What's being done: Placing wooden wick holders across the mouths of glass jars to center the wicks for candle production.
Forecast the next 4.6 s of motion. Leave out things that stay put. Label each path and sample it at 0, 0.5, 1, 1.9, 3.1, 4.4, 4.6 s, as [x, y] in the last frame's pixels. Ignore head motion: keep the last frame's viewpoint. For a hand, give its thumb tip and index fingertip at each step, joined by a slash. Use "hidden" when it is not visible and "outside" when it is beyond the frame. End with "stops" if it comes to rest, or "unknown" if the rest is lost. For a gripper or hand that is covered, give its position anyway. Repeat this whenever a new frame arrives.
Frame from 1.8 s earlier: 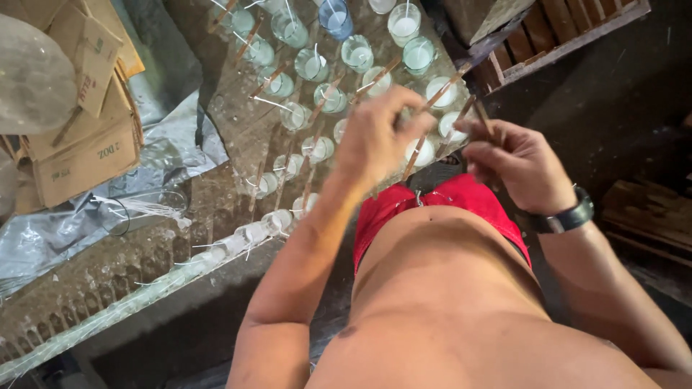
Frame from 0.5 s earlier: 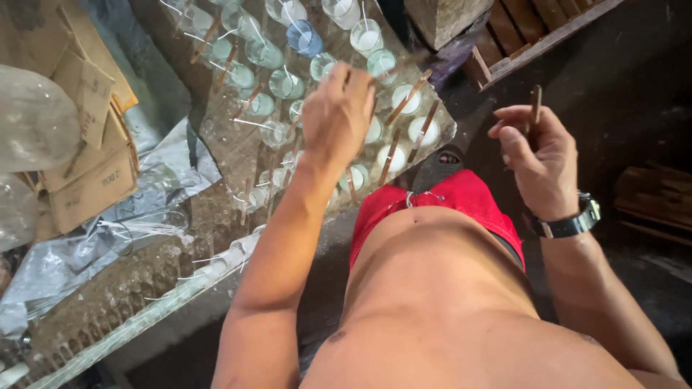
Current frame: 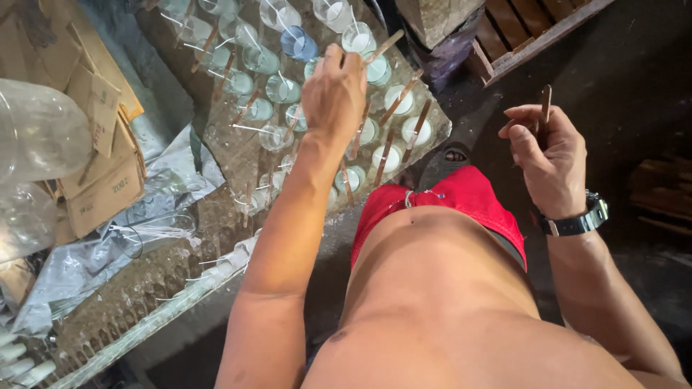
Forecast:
wooden wick holder stick: [381, 49] [380, 48] [377, 46] [365, 50] stops
left hand: [362, 68]/[355, 70] [361, 71]/[352, 72] [359, 72]/[352, 71] [356, 77]/[345, 74] [354, 77]/[346, 75] [361, 88]/[360, 64] [361, 90]/[358, 68]
right hand: [516, 128]/[511, 116] [518, 129]/[514, 116] [509, 129]/[504, 117] [376, 92]/[361, 72] [381, 95]/[368, 69] [370, 91]/[368, 71] [374, 92]/[369, 72]

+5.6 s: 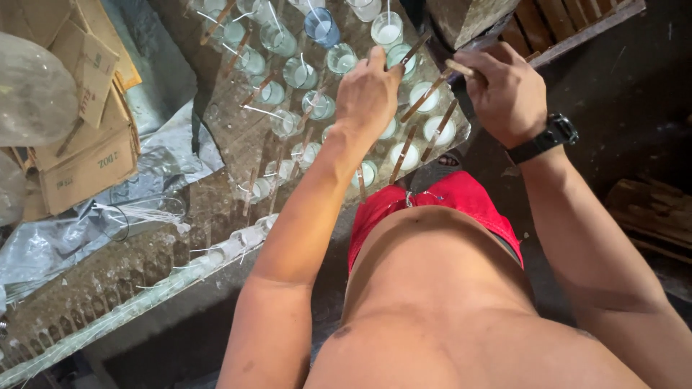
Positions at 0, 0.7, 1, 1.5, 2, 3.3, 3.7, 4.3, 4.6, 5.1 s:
wooden wick holder stick: [461, 69] [459, 112] [441, 142] [422, 138] [508, 139] [600, 159] [523, 161] [348, 60] [348, 60] [345, 55]
left hand: [398, 74]/[393, 76] [449, 107]/[462, 76] [419, 137]/[418, 134] [414, 142]/[401, 123] [481, 142]/[471, 143] [562, 134]/[563, 137] [469, 165]/[472, 156] [331, 80]/[320, 74] [330, 77]/[320, 71] [331, 71]/[321, 68]
right hand: [473, 74]/[458, 53] [470, 127]/[456, 131] [471, 146]/[463, 145] [464, 131]/[457, 137] [522, 132]/[520, 147] [636, 165]/[656, 183] [607, 179]/[597, 162] [622, 150]/[614, 139] [624, 148]/[615, 137] [617, 148]/[613, 138]

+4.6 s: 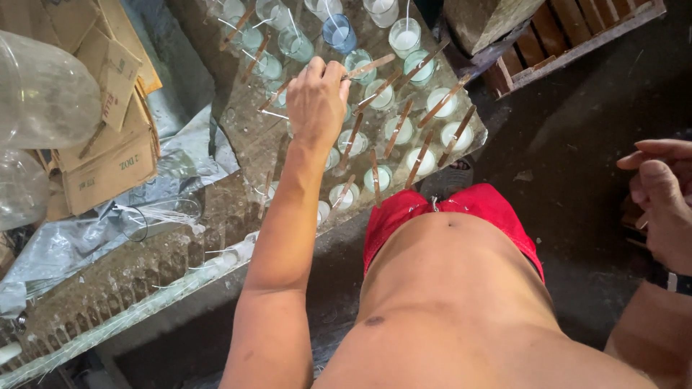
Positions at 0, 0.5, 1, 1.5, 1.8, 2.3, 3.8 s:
wooden wick holder stick: [643, 220] [639, 220] [570, 213] [551, 181] [596, 157] [618, 162] [609, 132]
left hand: [348, 83]/[339, 77] [348, 76]/[339, 74] [357, 75]/[347, 72] [534, 185]/[510, 190] [521, 156]/[520, 143] [559, 162]/[548, 166] [564, 156]/[566, 147]
right hand: [650, 157]/[641, 146] [643, 157]/[638, 147] [622, 172]/[620, 144] [590, 151]/[587, 130] [581, 156]/[573, 145] [589, 156]/[579, 154] [615, 149]/[627, 169]

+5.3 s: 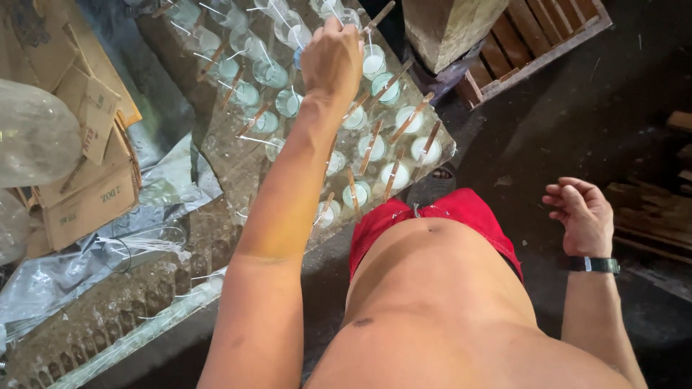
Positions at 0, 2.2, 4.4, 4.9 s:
wooden wick holder stick: [377, 18] [329, 74] hidden hidden
left hand: [360, 42]/[350, 44] [397, 207]/[400, 216] [249, 371]/[250, 365] [168, 371]/[174, 360]
right hand: [565, 187]/[562, 182] [505, 246]/[507, 252] [152, 73]/[155, 72] [105, 178]/[97, 169]

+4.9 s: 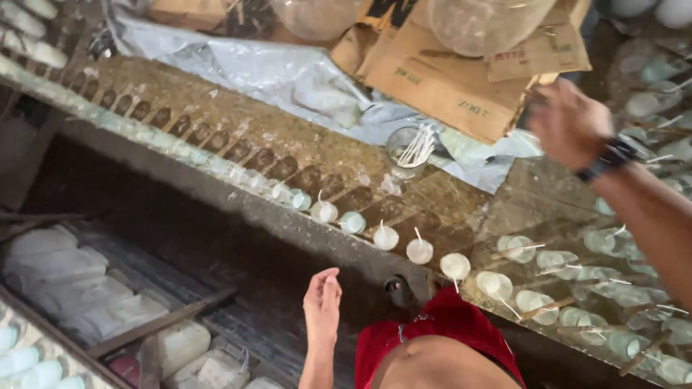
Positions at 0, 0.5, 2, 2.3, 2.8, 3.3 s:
wooden wick holder stick: hidden [422, 34] hidden outside hidden hidden
left hand: [330, 279]/[337, 274] [313, 325]/[319, 318] outside outside outside outside
right hand: [533, 113]/[536, 99] [422, 55]/[417, 41] [409, 92]/[412, 80] outside outside outside

